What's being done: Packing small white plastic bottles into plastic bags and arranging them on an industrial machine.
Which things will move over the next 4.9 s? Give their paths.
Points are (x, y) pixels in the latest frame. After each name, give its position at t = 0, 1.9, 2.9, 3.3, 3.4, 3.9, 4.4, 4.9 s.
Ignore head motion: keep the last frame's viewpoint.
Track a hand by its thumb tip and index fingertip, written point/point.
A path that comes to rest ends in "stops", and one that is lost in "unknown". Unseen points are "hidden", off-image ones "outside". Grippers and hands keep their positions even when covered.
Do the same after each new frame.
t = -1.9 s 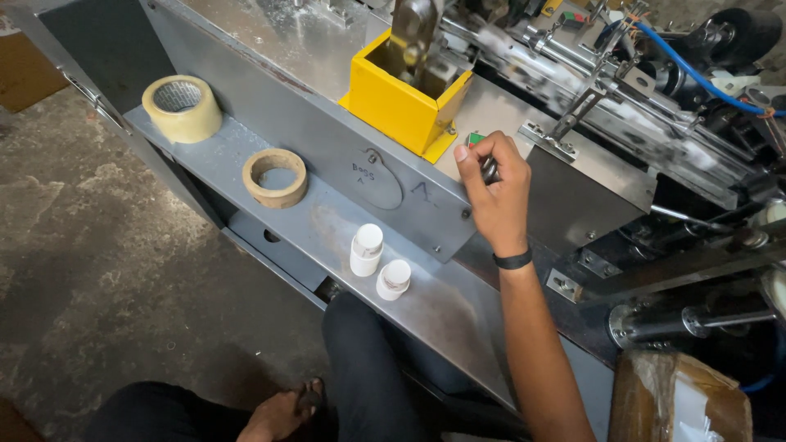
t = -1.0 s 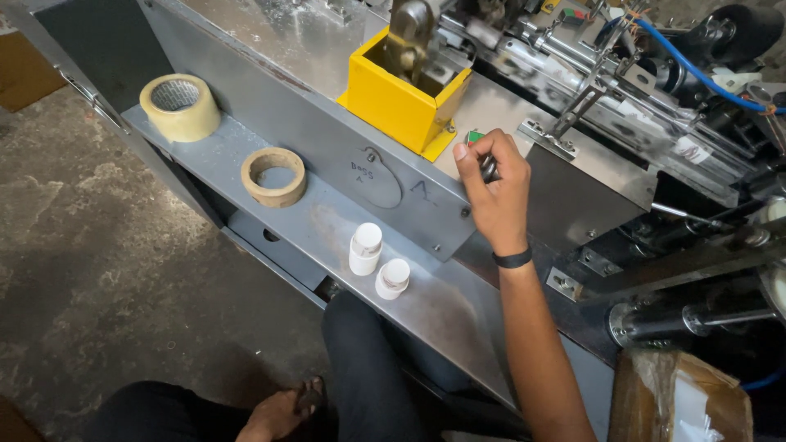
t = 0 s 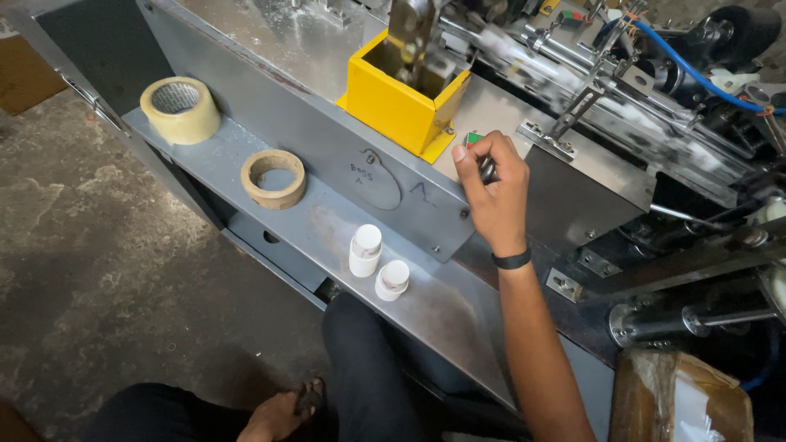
tall stack of white paper cups: hidden hidden (466, 243) (421, 243) (407, 236) (401, 229) (422, 225) (398, 272)
left hand: (311, 411)/(300, 393) (320, 387)/(319, 356) (302, 393)/(299, 362) (299, 395)/(295, 369) stops

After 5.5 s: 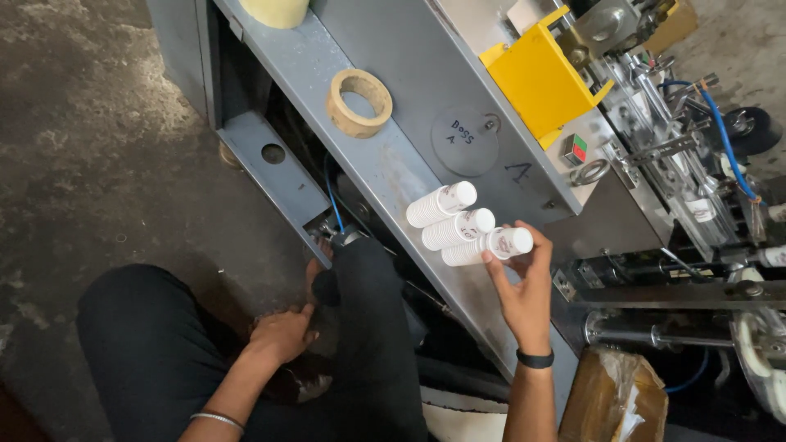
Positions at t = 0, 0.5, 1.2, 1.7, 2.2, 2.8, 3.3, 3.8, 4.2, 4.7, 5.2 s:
short stack of white paper cups: (512, 242) (524, 248) (534, 235) stops
clear plastic bags: hidden hidden (632, 377) (672, 411) (427, 327) (385, 308) (376, 327) (384, 332) (393, 323) (384, 317) (383, 313)
left hand: (314, 335)/(309, 308) (313, 332)/(306, 305) (317, 340)/(310, 317) (324, 340)/(321, 322) (412, 340)/(414, 302) (355, 301)/(362, 303) (369, 320)/(374, 322) (363, 319)/(371, 326) (360, 320)/(369, 325) (371, 332)/(375, 317) (377, 337)/(381, 322)
right hand: (486, 255)/(522, 225) (511, 261)/(538, 251) (625, 417)/(635, 408) (712, 413)/(707, 416) (456, 305)/(455, 304) (436, 303)/(429, 304) (392, 317)/(398, 293) (413, 305)/(386, 310) (431, 300)/(392, 298) (426, 302)/(394, 294) (424, 292)/(404, 301)

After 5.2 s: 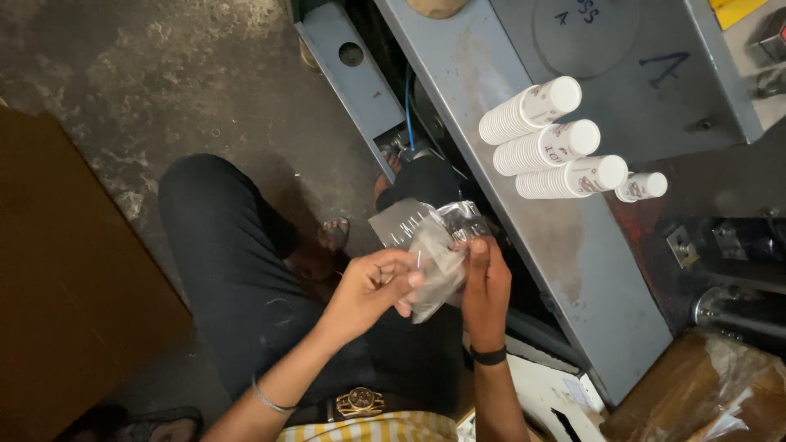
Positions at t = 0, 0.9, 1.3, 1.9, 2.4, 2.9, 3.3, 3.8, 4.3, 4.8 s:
clear plastic bags: (430, 255) (385, 237) (408, 245) (400, 240) (408, 255) (451, 256) (409, 288) (361, 262) (369, 226) (408, 273)
left hand: (419, 279)/(427, 264) (403, 269)/(407, 262) (411, 287)/(413, 277) (420, 273)/(423, 270) (441, 297)/(437, 271) (389, 267)/(398, 260) (416, 286)/(416, 278) (304, 222)/(318, 227) (364, 249)/(370, 256) (401, 268)/(400, 269)
right hand: (481, 240)/(458, 247) (427, 276)/(440, 238) (436, 279)/(439, 269) (451, 253)/(443, 250) (453, 256)/(450, 257) (525, 248)/(536, 247) (410, 281)/(420, 244) (413, 285)/(422, 294) (476, 256)/(482, 252) (428, 304)/(417, 305)

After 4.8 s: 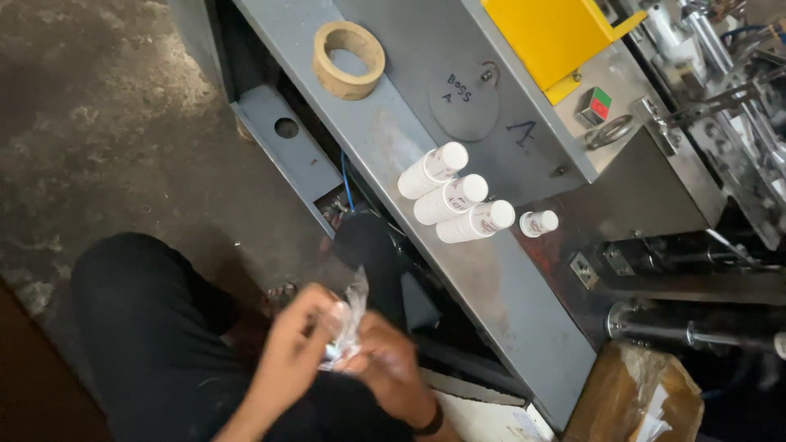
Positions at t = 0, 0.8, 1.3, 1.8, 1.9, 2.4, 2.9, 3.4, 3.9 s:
tall stack of white paper cups: (475, 222) (485, 216) (451, 324) (378, 335) (370, 351) hidden hidden hidden hidden
clear plastic bags: (346, 322) (504, 211) hidden hidden hidden (473, 329) (386, 309) (370, 305) (427, 235)
left hand: (338, 319)/(338, 320) (456, 257)/(478, 242) (405, 306)/(402, 290) (406, 313)/(413, 278) (402, 319)/(407, 297) (420, 379)/(422, 355) (370, 316)/(377, 317) (371, 309)/(363, 311) (390, 280)/(399, 261)
right hand: (368, 349)/(362, 351) (515, 232)/(511, 201) (380, 345)/(402, 339) (424, 304)/(420, 296) (411, 317)/(411, 303) (431, 346)/(456, 289) (414, 312)/(429, 291) (398, 344)/(393, 346) (428, 279)/(443, 268)

